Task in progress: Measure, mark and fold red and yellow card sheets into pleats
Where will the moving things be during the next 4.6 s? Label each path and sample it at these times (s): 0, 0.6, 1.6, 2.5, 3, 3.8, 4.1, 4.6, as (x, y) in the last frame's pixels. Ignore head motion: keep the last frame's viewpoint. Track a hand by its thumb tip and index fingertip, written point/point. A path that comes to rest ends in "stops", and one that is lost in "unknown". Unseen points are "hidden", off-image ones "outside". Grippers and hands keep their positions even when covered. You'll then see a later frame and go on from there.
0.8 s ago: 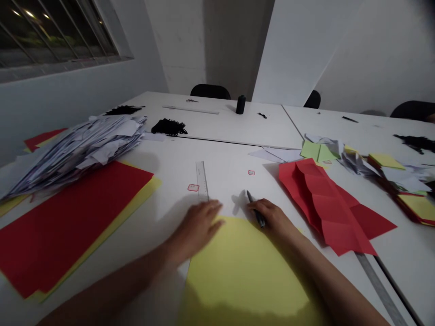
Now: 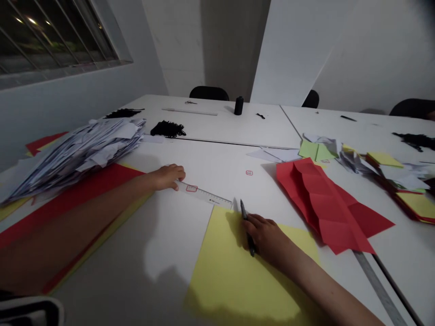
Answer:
clear plastic ruler: (203, 193) (213, 156) (243, 228) (245, 230) (245, 230) (241, 226) stops
black pen: (247, 227) (233, 245) (241, 222) (245, 226) (245, 225) stops
left hand: (177, 187)/(180, 182) (187, 158)/(189, 156) (223, 263)/(226, 239) (221, 264)/(220, 227) (220, 265)/(221, 226) (220, 260)/(220, 223) stops
right hand: (251, 236)/(240, 227) (239, 253)/(225, 242) (237, 228)/(233, 222) (244, 232)/(236, 222) (243, 230)/(235, 221) stops

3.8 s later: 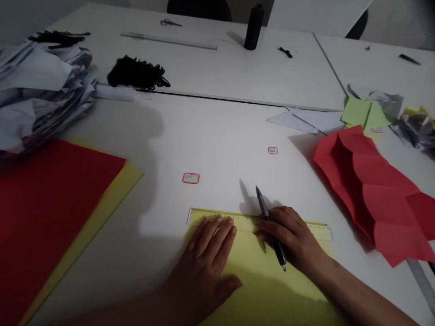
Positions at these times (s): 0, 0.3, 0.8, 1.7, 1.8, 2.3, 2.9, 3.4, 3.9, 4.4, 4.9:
clear plastic ruler: (260, 225) (260, 225) (261, 225) (260, 224) (258, 224) (252, 219) (255, 222) (260, 225) (261, 225) (256, 224) (256, 224)
black pen: (271, 227) (271, 227) (271, 228) (271, 226) (270, 226) (270, 220) (270, 224) (271, 227) (272, 227) (315, 229) (267, 197)
left hand: (242, 284)/(238, 232) (242, 283)/(238, 231) (241, 286)/(236, 233) (241, 283)/(236, 232) (241, 281)/(236, 231) (241, 275)/(238, 227) (242, 277)/(239, 230) (243, 284)/(237, 233) (243, 284)/(237, 232) (241, 281)/(237, 232) (242, 280)/(238, 232)
right hand: (264, 232)/(258, 224) (264, 232)/(258, 225) (266, 234)/(258, 226) (264, 232)/(259, 224) (263, 232)/(258, 225) (262, 227)/(257, 219) (264, 231)/(258, 223) (266, 232)/(259, 224) (267, 232)/(259, 225) (303, 238)/(283, 211) (241, 201)/(251, 198)

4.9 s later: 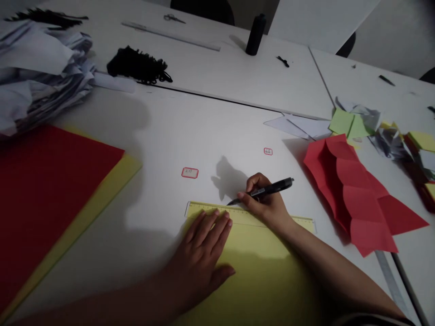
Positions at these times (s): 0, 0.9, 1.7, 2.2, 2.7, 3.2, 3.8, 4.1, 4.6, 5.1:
yellow card sheet: (247, 272) (247, 272) (247, 272) (247, 272) (247, 272) (247, 272) (247, 272) (249, 273) (250, 285) (249, 268)
clear plastic ruler: (250, 218) (250, 217) (251, 218) (251, 217) (251, 217) (250, 217) (256, 219) (282, 223) (280, 226) (278, 220)
black pen: (262, 192) (263, 205) (263, 205) (273, 183) (273, 181) (312, 193) (282, 250) (312, 255) (297, 238) (298, 236)
left hand: (235, 269)/(233, 225) (234, 269)/(233, 225) (234, 268)/(234, 225) (234, 268)/(235, 225) (234, 268)/(234, 225) (232, 265)/(234, 225) (231, 262)/(237, 225) (232, 261)/(241, 231) (235, 262)/(243, 236) (240, 258)/(245, 224)
right hand: (239, 195)/(247, 192) (238, 207)/(242, 210) (238, 206)/(242, 210) (257, 180)/(261, 188) (261, 177)/(261, 184) (282, 186)/(271, 176) (273, 240)/(259, 230) (301, 247)/(288, 236) (281, 233)/(275, 223) (284, 229)/(277, 219)

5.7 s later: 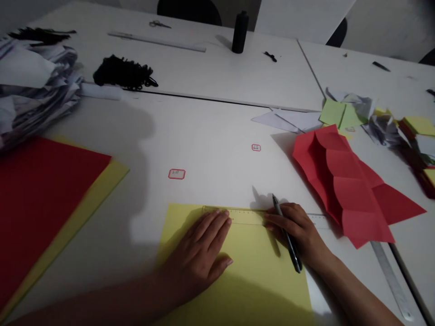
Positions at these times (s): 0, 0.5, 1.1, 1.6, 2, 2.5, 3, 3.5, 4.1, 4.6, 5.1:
black pen: (286, 233) (287, 233) (286, 231) (287, 231) (287, 232) (291, 231) (276, 200) (274, 199) (274, 199) (275, 198) (289, 180)
right hand: (273, 227)/(265, 217) (275, 227)/(266, 217) (274, 225)/(266, 216) (273, 226)/(265, 216) (273, 225)/(266, 216) (278, 223)/(270, 214) (249, 202)/(248, 200) (247, 204)/(253, 207) (247, 205)/(253, 207) (249, 201)/(256, 205) (271, 175)/(273, 183)

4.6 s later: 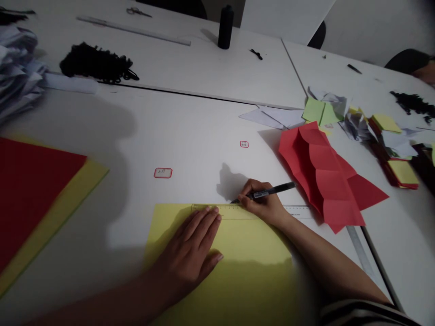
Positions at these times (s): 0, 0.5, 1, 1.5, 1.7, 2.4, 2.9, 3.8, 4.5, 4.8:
yellow card sheet: (217, 264) (217, 264) (217, 264) (210, 270) (190, 275) (179, 280) (178, 269) stops
clear plastic ruler: (253, 212) (253, 214) (253, 220) (262, 224) (265, 225) (260, 225) (256, 218) stops
black pen: (262, 194) (275, 176) (274, 242) (287, 248) (289, 250) (281, 241) (278, 231) stops
left hand: (220, 255)/(222, 220) (220, 253)/(223, 220) (221, 256)/(222, 226) (213, 261)/(226, 239) (189, 263)/(201, 237) (217, 263)/(218, 229) (215, 261)/(216, 227) stops
right hand: (238, 198)/(244, 201) (258, 171)/(261, 179) (258, 230)/(246, 222) (278, 235)/(263, 226) (280, 239)/(265, 230) (265, 231)/(258, 224) (261, 225)/(256, 215) stops

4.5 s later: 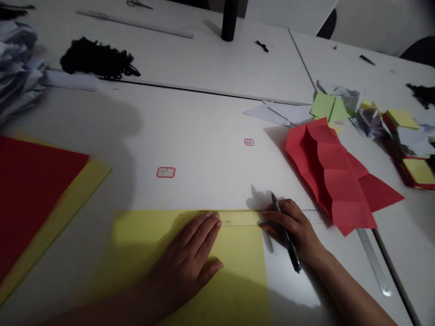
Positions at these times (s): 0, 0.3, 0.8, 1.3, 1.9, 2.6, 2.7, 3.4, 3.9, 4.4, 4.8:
yellow card sheet: (182, 273) (182, 273) (182, 273) (182, 273) (182, 273) (182, 273) (182, 273) (182, 273) (182, 273) (183, 295) (194, 288)
clear plastic ruler: (263, 218) (262, 218) (262, 218) (262, 218) (260, 218) (260, 216) (260, 216) (260, 216) (260, 219) (276, 235) (276, 234)
black pen: (285, 232) (285, 231) (285, 231) (285, 233) (288, 201) (270, 198) (270, 198) (269, 197) (283, 172) (276, 262) (278, 261)
left hand: (220, 263)/(222, 226) (219, 263)/(222, 226) (220, 261)/(221, 226) (219, 262)/(220, 226) (221, 264)/(222, 226) (222, 261)/(221, 225) (221, 260)/(222, 225) (221, 261)/(222, 225) (220, 264)/(223, 227) (220, 278)/(230, 250) (178, 276)/(174, 237)
right hand: (266, 225)/(263, 215) (267, 225)/(262, 214) (266, 225)/(262, 215) (265, 225)/(261, 215) (257, 204)/(256, 206) (241, 202)/(254, 207) (241, 202)/(253, 207) (240, 203)/(253, 208) (278, 162)/(274, 173) (265, 250)/(251, 242) (274, 245)/(256, 236)

